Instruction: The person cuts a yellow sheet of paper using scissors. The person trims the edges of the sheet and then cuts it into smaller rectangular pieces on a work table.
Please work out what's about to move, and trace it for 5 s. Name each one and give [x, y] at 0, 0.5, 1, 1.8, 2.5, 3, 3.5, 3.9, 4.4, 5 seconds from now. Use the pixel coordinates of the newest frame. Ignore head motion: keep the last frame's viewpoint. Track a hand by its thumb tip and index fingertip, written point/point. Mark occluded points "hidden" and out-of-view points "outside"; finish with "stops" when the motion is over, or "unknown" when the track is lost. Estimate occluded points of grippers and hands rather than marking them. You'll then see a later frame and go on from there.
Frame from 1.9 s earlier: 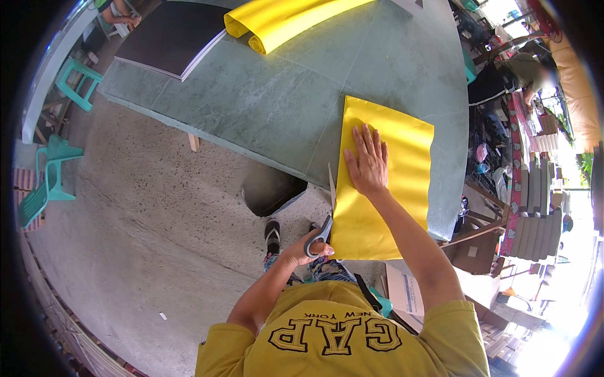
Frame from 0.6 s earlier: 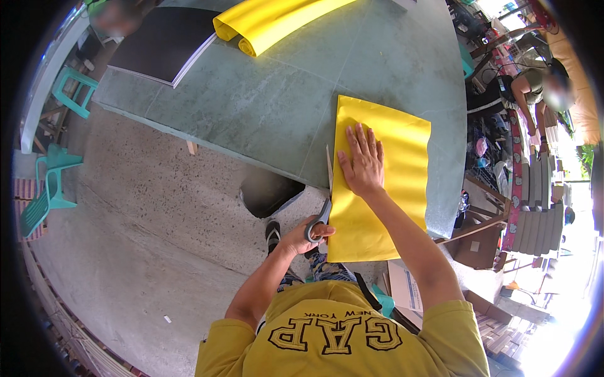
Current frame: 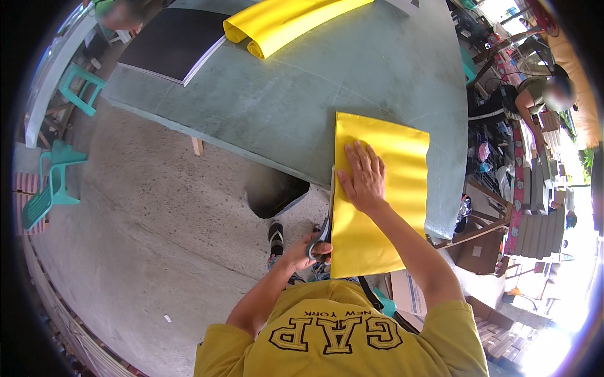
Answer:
gray-handled scissors: [327, 222] [325, 228] [327, 224] [328, 210] [328, 187] [325, 217] [326, 205] [325, 194] [284, 160] [340, 180]
yellow paper sheet: [379, 196] [379, 201] [379, 201] [379, 201] [379, 208] [379, 214] [379, 214] [379, 214] [379, 193] [396, 198]
left hand: [327, 246]/[332, 245] [329, 254]/[333, 244] [328, 245]/[334, 239] [331, 231]/[333, 229] [326, 208]/[324, 207] [326, 242]/[333, 236] [329, 229]/[333, 225] [327, 218]/[331, 216] [304, 181]/[298, 178] [358, 209]/[352, 197]
right hand: [340, 172]/[349, 148] [339, 149]/[348, 125] unknown

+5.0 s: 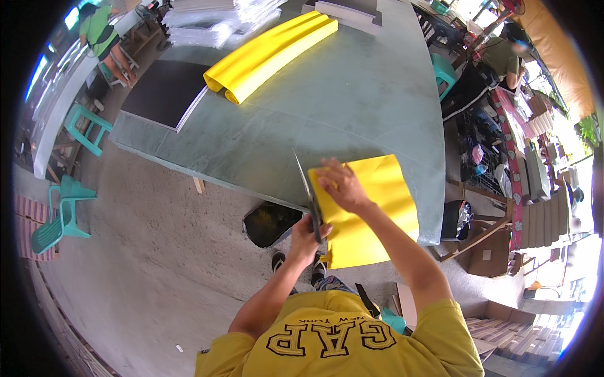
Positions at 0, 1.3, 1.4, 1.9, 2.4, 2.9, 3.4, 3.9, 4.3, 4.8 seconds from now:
gray-handled scissors: [312, 202] [252, 235] [250, 237] [266, 243] [290, 255] [303, 250] [307, 239] [302, 237] [291, 226] [291, 225]
yellow paper sheet: [366, 211] [354, 140] [350, 143] [343, 165] [314, 173] [305, 176] [299, 177] [311, 174] [299, 170] [294, 172]
left hand: [331, 225]/[326, 216] [266, 236]/[267, 241] [264, 238]/[265, 242] [287, 271]/[289, 260] [296, 288]/[308, 273] [304, 286]/[319, 272] [309, 273]/[323, 263] [302, 272]/[320, 262] [284, 260]/[309, 248] [282, 260]/[302, 252]
right hand: [320, 184]/[319, 173] [315, 163]/[316, 155] [311, 167]/[311, 153] [305, 182]/[305, 158] [311, 207]/[301, 183] [308, 195]/[306, 184] [309, 190]/[307, 182] [301, 163]/[312, 140] [296, 174]/[304, 148] [294, 176]/[300, 149]

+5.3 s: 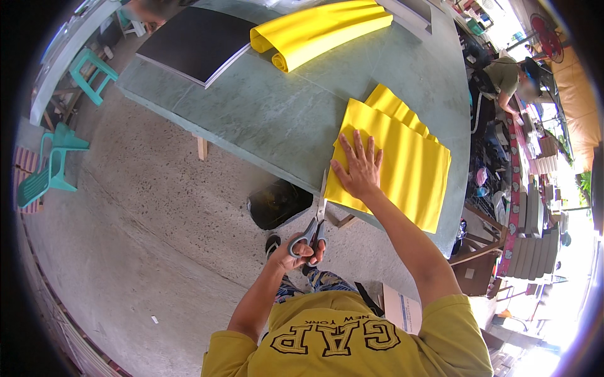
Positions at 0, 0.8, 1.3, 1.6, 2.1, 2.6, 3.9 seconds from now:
gray-handled scissors: [317, 220] [312, 235] [313, 229] [311, 228] [295, 227] [299, 261] [319, 213]
yellow paper sheet: [390, 166] [390, 166] [390, 166] [390, 166] [390, 166] [379, 178] [380, 169]
left hand: [307, 254]/[319, 247] [302, 270]/[313, 263] [305, 262]/[316, 256] [302, 261]/[312, 256] [290, 263]/[301, 255] [286, 302]/[305, 289] [309, 243]/[322, 238]

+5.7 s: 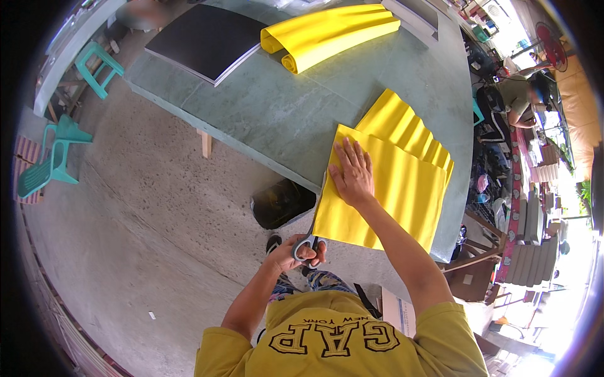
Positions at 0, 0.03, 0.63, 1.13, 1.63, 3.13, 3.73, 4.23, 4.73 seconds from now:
gray-handled scissors: [312, 231] [312, 231] [317, 242] [319, 244] [320, 243] [319, 237] [319, 229] [318, 228] [317, 224]
left hand: [311, 256]/[320, 249] [312, 256]/[321, 249] [317, 258]/[326, 259] [323, 265]/[331, 261] [322, 266]/[331, 262] [322, 258]/[332, 252] [321, 249]/[329, 248] [317, 249]/[325, 249] [316, 245]/[323, 243]

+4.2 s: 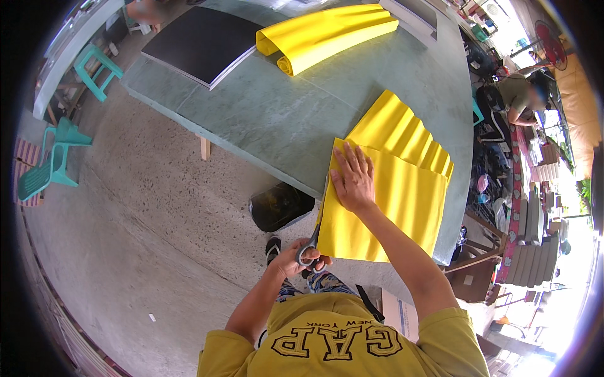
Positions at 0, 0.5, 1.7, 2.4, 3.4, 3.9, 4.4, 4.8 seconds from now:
gray-handled scissors: [315, 232] [314, 228] [316, 227] [314, 217] [316, 205] [294, 198] [309, 206] [309, 194]
yellow paper sheet: [383, 204] [383, 204] [381, 212] [381, 213] [381, 213] [382, 215] [380, 218] [405, 181]
left hand: [315, 253]/[322, 253] [313, 250]/[321, 247] [316, 248]/[323, 243] [314, 240]/[318, 235] [313, 224]/[318, 220] [306, 208]/[301, 203] [324, 227]/[321, 223] [325, 215]/[323, 214]

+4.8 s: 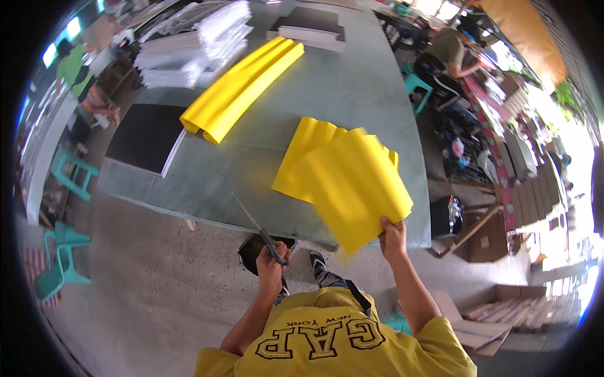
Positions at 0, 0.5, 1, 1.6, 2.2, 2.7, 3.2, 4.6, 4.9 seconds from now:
gray-handled scissors: [263, 235] [258, 252] [253, 268] [262, 273] [273, 275] [287, 276] [285, 274] [280, 273] [277, 274]
yellow paper sheet: [355, 188] [373, 162] stops
yellow paper sheet: [310, 156] [310, 156] [309, 180] [295, 196] [295, 199] [296, 197] [295, 196] [306, 190] [306, 191]
left hand: [282, 247]/[282, 247] [274, 251]/[273, 252] [273, 274]/[271, 274] [282, 298]/[282, 290] [287, 305]/[296, 290] [294, 300]/[306, 294] [288, 298]/[303, 294] [281, 298]/[296, 293] [278, 300]/[294, 296]
right hand: [381, 219]/[380, 215] [352, 183]/[342, 185] [281, 198]/[282, 174] [295, 235]/[281, 211] [289, 234]/[272, 206] [289, 235]/[276, 207] [289, 234]/[275, 206] [268, 180]/[276, 158] [269, 177]/[275, 155]

